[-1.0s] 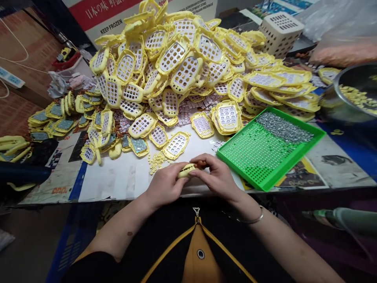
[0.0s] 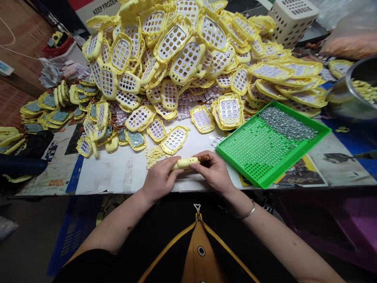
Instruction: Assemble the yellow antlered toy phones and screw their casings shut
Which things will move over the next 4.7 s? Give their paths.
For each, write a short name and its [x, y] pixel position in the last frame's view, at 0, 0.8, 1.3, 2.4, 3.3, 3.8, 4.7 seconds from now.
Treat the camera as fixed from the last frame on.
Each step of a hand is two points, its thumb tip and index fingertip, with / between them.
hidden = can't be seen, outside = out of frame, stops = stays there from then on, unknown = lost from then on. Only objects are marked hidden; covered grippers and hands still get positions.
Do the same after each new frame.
yellow antlered toy phone: [186, 163] [170, 162] [167, 160] [171, 150] [209, 163] [216, 176] [215, 171]
electric screwdriver: [373, 217] [373, 217] [373, 217] [373, 217] [373, 217] outside outside
left hand: [181, 170]/[183, 159] [168, 169]/[168, 151] [148, 156]/[157, 149] [153, 143]/[162, 131] [209, 171]/[199, 150] [222, 174]/[224, 165] [224, 168]/[220, 161]
right hand: [189, 165]/[194, 160] [174, 169]/[175, 169] [171, 177]/[176, 159] [174, 166]/[180, 167] [220, 169]/[213, 163] outside [339, 156]/[340, 146]

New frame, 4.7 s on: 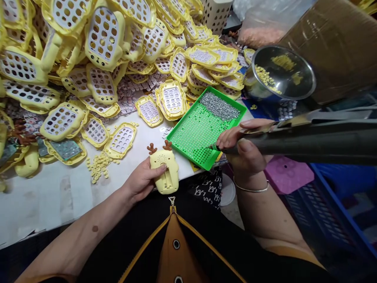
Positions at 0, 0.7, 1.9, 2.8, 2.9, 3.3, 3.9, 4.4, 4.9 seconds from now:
yellow antlered toy phone: [164, 171] [165, 179] [164, 179] [165, 178] [165, 178] [166, 179] [167, 179] [165, 187] [160, 190]
electric screwdriver: [306, 141] [273, 179] [306, 152] [301, 135] [303, 137] [291, 151] [259, 146] [250, 154] [249, 227]
left hand: [170, 166]/[169, 157] [172, 174]/[169, 162] [173, 173]/[169, 162] [172, 171]/[169, 161] [173, 172]/[169, 161] [175, 177]/[170, 163] [174, 191]/[175, 173] [174, 189]/[175, 176] [170, 183]/[172, 180]
right hand: [241, 142]/[241, 131] [228, 199]/[222, 173] [247, 157]/[248, 140] [239, 138]/[243, 127] [244, 140]/[246, 130] [272, 161]/[263, 145] [212, 169]/[202, 150] [190, 166]/[190, 159] [155, 212]/[159, 211]

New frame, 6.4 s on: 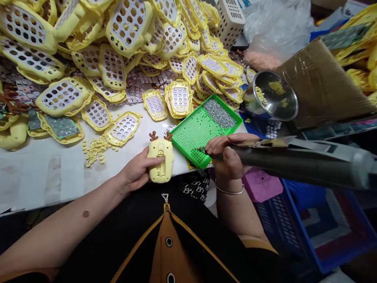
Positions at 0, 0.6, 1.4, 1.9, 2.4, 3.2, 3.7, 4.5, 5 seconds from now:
yellow antlered toy phone: [161, 160] [157, 158] [155, 155] [152, 153] [154, 151] [153, 152] [152, 152] [143, 161] [132, 175]
electric screwdriver: [292, 159] [288, 161] [255, 209] [291, 181] [291, 157] [257, 205] [240, 217] [292, 195] [292, 195]
left hand: [167, 159]/[166, 146] [160, 151]/[158, 141] [158, 147]/[154, 141] [158, 152]/[151, 141] [159, 151]/[153, 138] [159, 150]/[151, 142] [158, 150]/[151, 143] [143, 156]/[147, 146] [132, 190]/[134, 167]
right hand: [225, 149]/[232, 141] [227, 151]/[235, 143] [180, 197]/[184, 194] [237, 180]/[245, 164] [231, 150]/[234, 143] [197, 213]/[196, 197] [156, 203]/[160, 204] unknown

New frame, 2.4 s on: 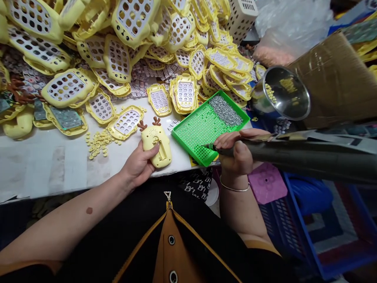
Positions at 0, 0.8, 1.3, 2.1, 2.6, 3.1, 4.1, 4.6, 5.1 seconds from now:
yellow antlered toy phone: [156, 145] [155, 147] [155, 147] [145, 154] [134, 168] [129, 160] hidden hidden hidden
electric screwdriver: [303, 155] [262, 206] [238, 219] [336, 143] stops
antlered yellow casing with circuit board: [67, 118] [67, 118] [67, 118] [67, 118] [67, 118] [67, 118] [67, 118] [70, 132] [4, 147]
left hand: [162, 145]/[155, 132] [162, 145]/[154, 136] [161, 145]/[154, 137] [145, 149]/[150, 140] [134, 182]/[136, 159] [128, 172]/[130, 157] [61, 126]/[32, 114] [72, 136]/[38, 113] outside
right hand: [238, 145]/[242, 139] [200, 207]/[201, 190] [158, 196]/[161, 196] unknown

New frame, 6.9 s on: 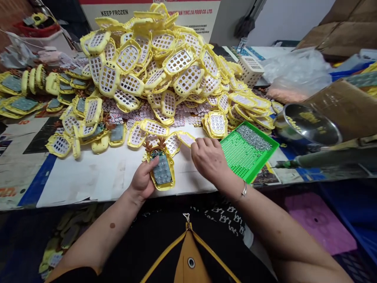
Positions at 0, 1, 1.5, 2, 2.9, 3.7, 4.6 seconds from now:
antlered yellow casing with circuit board: [161, 169] [192, 180] [183, 172] [186, 157] [195, 168] [201, 160] [199, 163]
yellow front casing with keypad: [187, 140] [203, 178] [205, 163] [188, 161] [196, 170] [198, 160] [198, 162]
left hand: [160, 156]/[164, 156] [195, 167]/[196, 163] [168, 151]/[181, 149] [188, 154]/[183, 138] [193, 152]/[189, 147] [203, 162]/[196, 152] [197, 166]/[196, 157]
right hand: [197, 149]/[194, 152] [208, 173]/[185, 173] [214, 166]/[192, 157] [188, 174]/[184, 155] [196, 184]/[180, 168] [201, 167]/[194, 159] [203, 168]/[202, 158]

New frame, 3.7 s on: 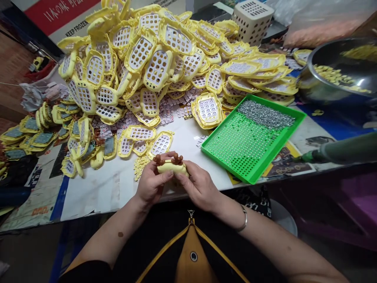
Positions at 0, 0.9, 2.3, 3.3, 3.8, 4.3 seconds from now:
antlered yellow casing with circuit board: [171, 169] [172, 172] [181, 174] [172, 177] [163, 164] [160, 176]
yellow front casing with keypad: [173, 167] [173, 169] [182, 172] [172, 175] [166, 163] [164, 175]
left hand: [175, 170]/[173, 157] [173, 174]/[173, 163] [176, 178]/[182, 172] [167, 181]/[170, 171] [164, 169]/[167, 160] [146, 170]/[160, 160]
right hand: [178, 174]/[172, 165] [179, 176]/[180, 163] [182, 177]/[183, 178] [176, 180]/[178, 171] [172, 179]/[179, 161] [163, 197]/[178, 198]

